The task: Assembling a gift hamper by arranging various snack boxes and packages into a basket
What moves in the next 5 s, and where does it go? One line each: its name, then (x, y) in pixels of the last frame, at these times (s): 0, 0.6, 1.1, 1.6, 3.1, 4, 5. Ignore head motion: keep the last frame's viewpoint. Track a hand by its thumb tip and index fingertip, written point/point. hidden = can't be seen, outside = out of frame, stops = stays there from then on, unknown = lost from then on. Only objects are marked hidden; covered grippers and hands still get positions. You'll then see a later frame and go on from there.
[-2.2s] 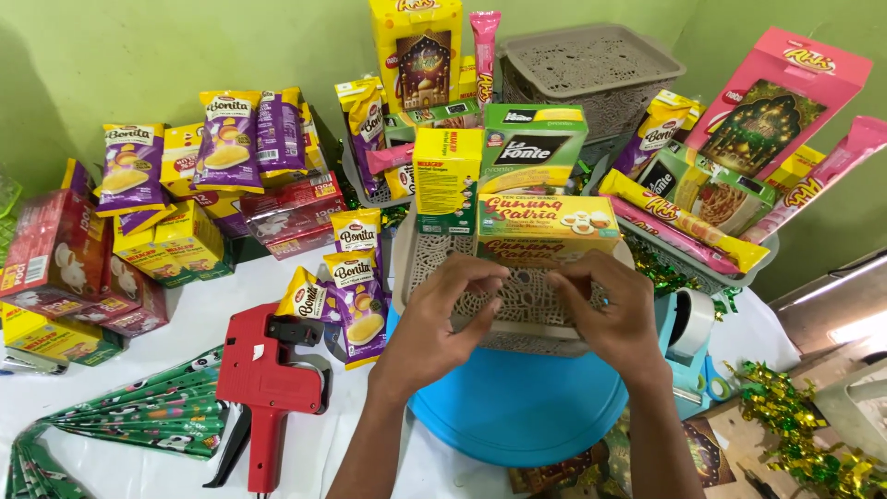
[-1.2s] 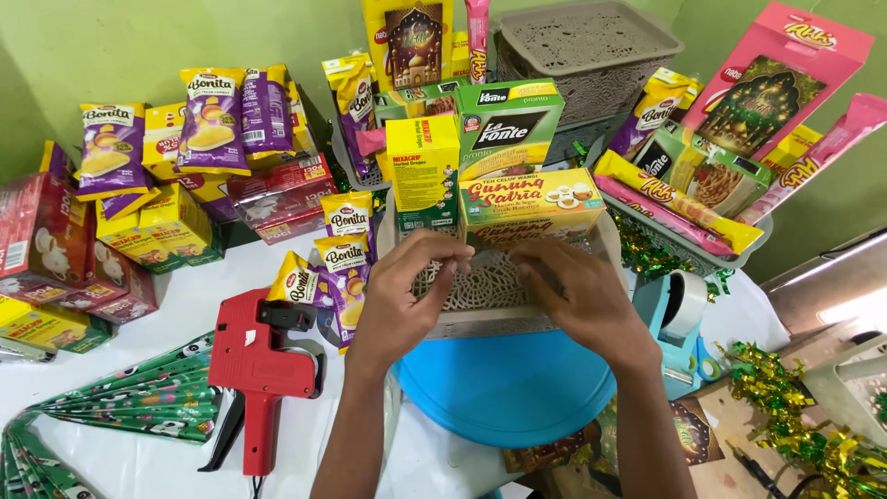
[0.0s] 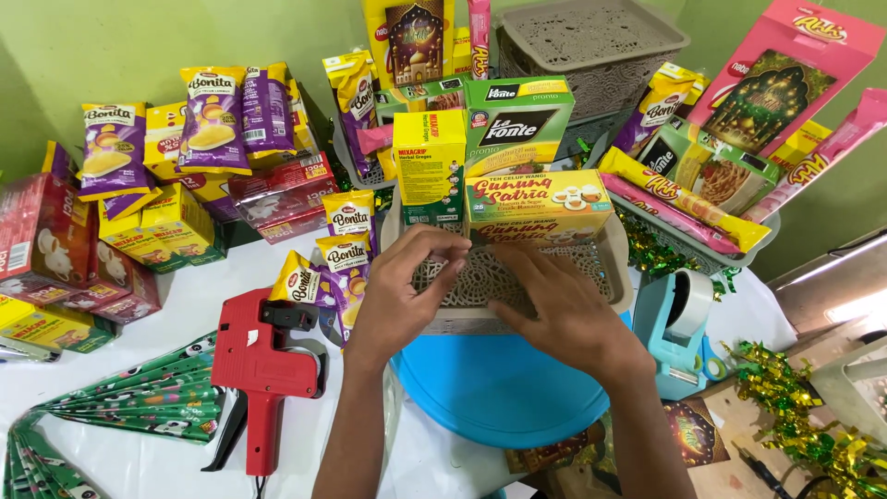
beige lace-pattern open basket: (504, 270) (512, 263) (524, 263) (505, 267) (508, 272) stops
Gunung Satria tea box: (538, 205) (556, 216) (574, 232) (545, 211) stops
green La Fonte pasta box: (518, 123) (547, 127) (591, 137) (530, 125) (532, 126) (532, 126) (542, 126)
yellow Mixagrip box: (430, 166) (459, 147) (503, 136) (442, 157) (442, 157) (442, 157) (452, 153)
strip of clear tape: (468, 245) (450, 243) (451, 246) (467, 249) (519, 266) hidden hidden
left hand: (461, 262)/(471, 243) (442, 251)/(453, 235) (444, 254)/(455, 237) (462, 258)/(470, 239) (511, 278)/(502, 253) (503, 268)/(505, 214) (481, 246)/(496, 225)
right hand: (495, 302)/(487, 241) (473, 309)/(487, 245) (497, 303)/(481, 277) (515, 315)/(490, 289) (527, 272)/(526, 263) (576, 234)/(591, 210) (568, 238)/(578, 212)

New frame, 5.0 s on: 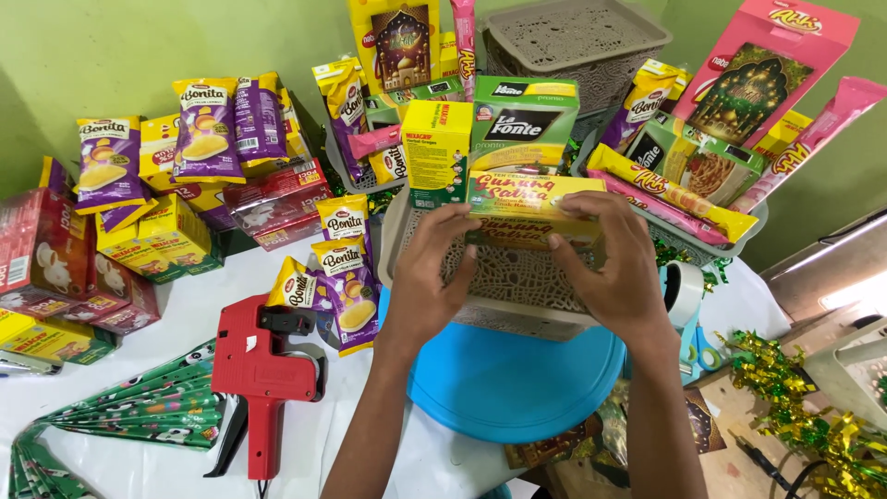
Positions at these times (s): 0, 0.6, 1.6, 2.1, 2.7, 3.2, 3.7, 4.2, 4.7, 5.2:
beige lace-pattern open basket: (503, 269) (510, 265) (474, 276) (482, 295) (482, 267) (511, 254) (544, 266) (555, 273) (509, 245) (507, 241)
Gunung Satria tea box: (536, 211) (545, 222) (467, 226) (463, 243) (491, 209) (554, 219) (571, 253) (582, 268) (529, 236) (530, 233)
green La Fonte pasta box: (524, 125) (567, 132) (410, 167) (403, 209) (447, 143) (554, 127) (629, 167) (653, 191) (588, 159) (587, 154)
yellow Mixagrip box: (438, 154) (485, 135) (380, 272) (413, 327) (382, 210) (470, 137) (561, 137) (599, 147) (546, 121) (546, 118)
left hand: (470, 244)/(484, 223) (443, 238)/(454, 233) (522, 390)/(548, 361) (567, 428)/(566, 414) (465, 325)/(459, 277) (476, 307)/(478, 264) (513, 327)/(510, 295) (525, 386)/(498, 333) (479, 343)/(464, 297) (539, 296)/(502, 219)
right hand: (555, 234)/(563, 207) (548, 250)/(563, 212) (540, 249)/(548, 207) (528, 260)/(532, 216) (515, 316)/(521, 229) (507, 333)/(497, 256) (630, 267)/(623, 252) (719, 224)/(734, 188) (599, 182)/(638, 154) (598, 177)/(635, 144)

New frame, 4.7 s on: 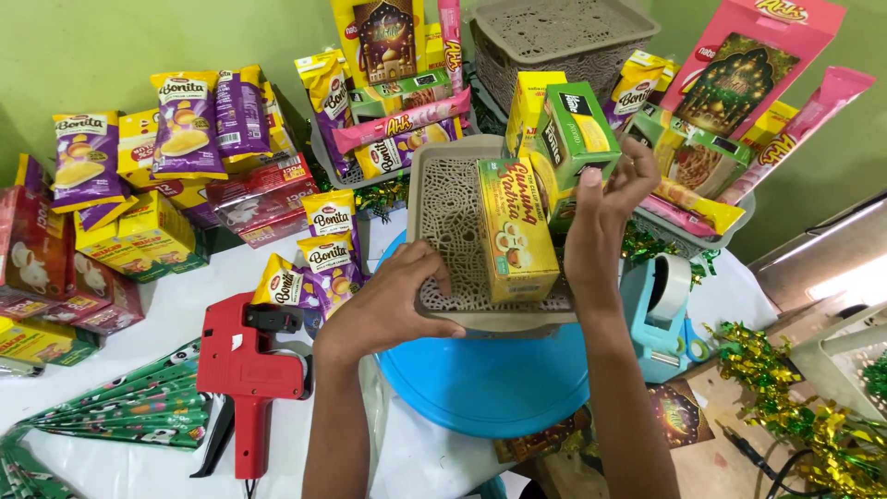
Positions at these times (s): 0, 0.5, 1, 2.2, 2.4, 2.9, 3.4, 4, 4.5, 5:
beige lace-pattern open basket: (496, 238) (494, 234) (494, 234) (494, 234) (494, 234) (493, 237) (497, 240) (484, 225) stops
Gunung Satria tea box: (516, 229) (516, 226) (516, 225) (521, 231) (519, 229) (510, 228) (511, 229) (491, 213) stops
yellow Mixagrip box: (531, 111) (530, 108) (524, 105) (524, 105) (524, 105) (519, 106) (559, 112) hidden hidden hidden
left hand: (466, 338)/(451, 291) (525, 290)/(489, 212) (529, 286)/(491, 211) (521, 214)/(545, 197) (512, 212)/(530, 173) (473, 322)/(472, 317) (468, 326)/(448, 302) (417, 237)/(423, 245) (275, 318)/(320, 171) (380, 242)/(390, 258)
right hand: (585, 173)/(625, 145) (583, 168)/(621, 134) (582, 178)/(625, 142) (601, 188)/(607, 142) (627, 187)/(616, 148) (600, 225)/(595, 219) (583, 240)/(567, 243) (584, 243)/(566, 235) (598, 272)/(600, 223) (663, 270)/(646, 201)

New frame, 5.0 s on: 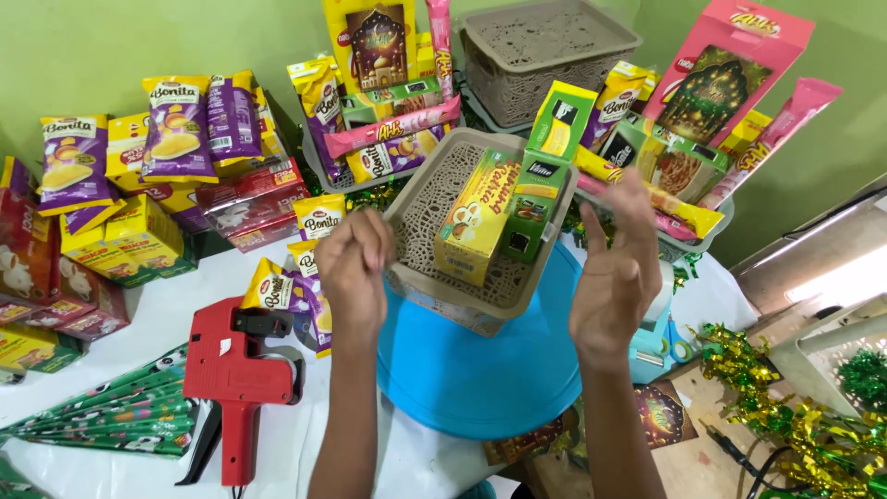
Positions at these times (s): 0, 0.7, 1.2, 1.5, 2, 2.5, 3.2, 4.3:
Gunung Satria tea box: (478, 218) (478, 218) (478, 218) (478, 218) (478, 218) (478, 218) (487, 202) (488, 201)
strip of clear tape: hidden (712, 187) (589, 245) (519, 279) (518, 274) (551, 245) (524, 254) (518, 248)
left hand: (371, 244)/(380, 259) (299, 374)/(342, 184) (417, 271)/(435, 300) (536, 299)/(499, 240) (497, 282)/(481, 270) (488, 263)/(470, 227) (506, 257)/(493, 234) (499, 251)/(497, 226)
right hand: (641, 267)/(625, 202) (727, 344)/(712, 199) (639, 246)/(631, 208) (524, 285)/(528, 277) (521, 292)/(556, 219) (560, 240)/(595, 220) (534, 245)/(572, 254) (538, 242)/(547, 263)

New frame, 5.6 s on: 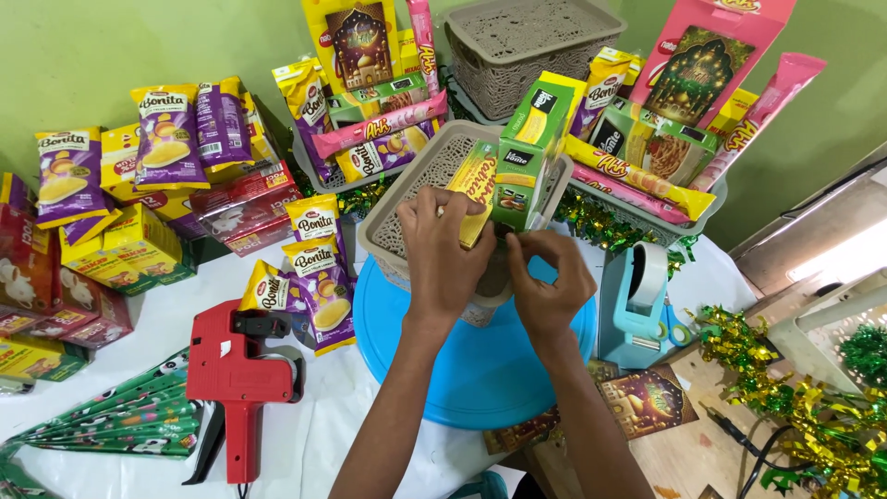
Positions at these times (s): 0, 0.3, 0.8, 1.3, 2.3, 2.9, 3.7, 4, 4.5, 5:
beige lace-pattern open basket: (464, 219) (464, 219) (464, 219) (464, 219) (443, 226) (405, 280) (455, 245) (465, 231) (462, 229) (456, 232)
Gunung Satria tea box: (473, 191) (472, 190) (470, 189) (471, 189) (458, 213) (433, 242) (477, 196) (491, 178) (485, 179) (479, 179)
green La Fonte pasta box: (534, 152) (533, 151) (530, 150) (531, 150) (516, 149) (431, 150) (444, 116) (465, 100) (457, 101) (453, 100)
yellow Mixagrip box: hidden hidden hidden hidden (499, 94) (352, 146) (368, 161) (391, 144) (384, 147) (379, 146)
left hand: (483, 220)/(474, 218) (482, 221)/(473, 218) (483, 227)/(473, 220) (483, 228)/(472, 218) (429, 301)/(415, 284) (414, 359)/(416, 295) (516, 297)/(496, 271) (530, 271)/(508, 243) (422, 255)/(439, 275) (219, 279)/(315, 180)
right hand: (511, 232)/(526, 234) (519, 228)/(562, 191) (495, 223)/(552, 165) (507, 225)/(554, 160) (518, 242)/(543, 173) (516, 246)/(523, 199) (513, 263)/(544, 207) (531, 239)/(546, 204) (531, 231)/(555, 193) (536, 217)/(588, 163)

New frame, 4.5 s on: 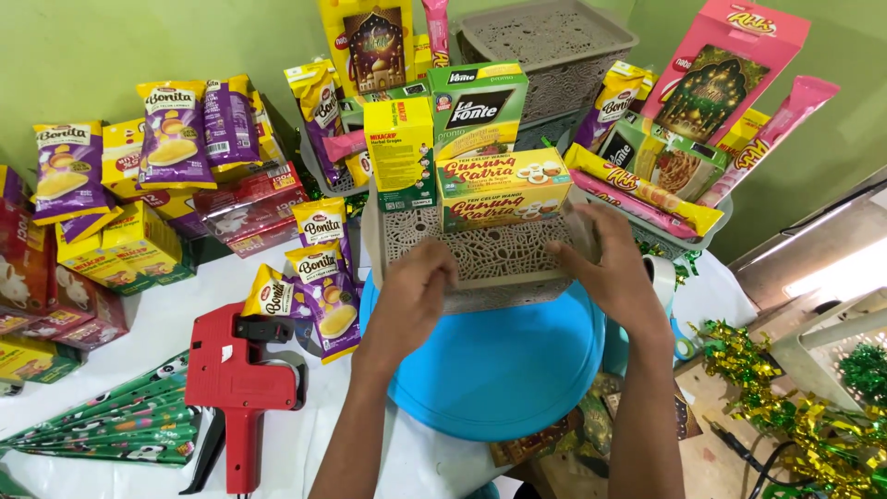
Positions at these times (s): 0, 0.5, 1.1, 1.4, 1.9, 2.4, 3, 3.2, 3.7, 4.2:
left hand: (439, 264)/(457, 284) (243, 286)/(339, 187) (209, 373)/(250, 203) (273, 387)/(328, 216) (232, 261)/(222, 240) (265, 248)/(260, 260) (315, 293)/(307, 306) (354, 290)/(376, 286) (392, 267)/(402, 267) (395, 266)/(404, 254)
right hand: (548, 243)/(571, 205) (559, 230)/(613, 177) (577, 332)/(560, 180) (641, 311)/(596, 162) (579, 212)/(587, 172) (538, 213)/(527, 183) (535, 240)/(555, 245) (522, 281)/(536, 273) (462, 252)/(443, 244) (426, 290)/(417, 271)

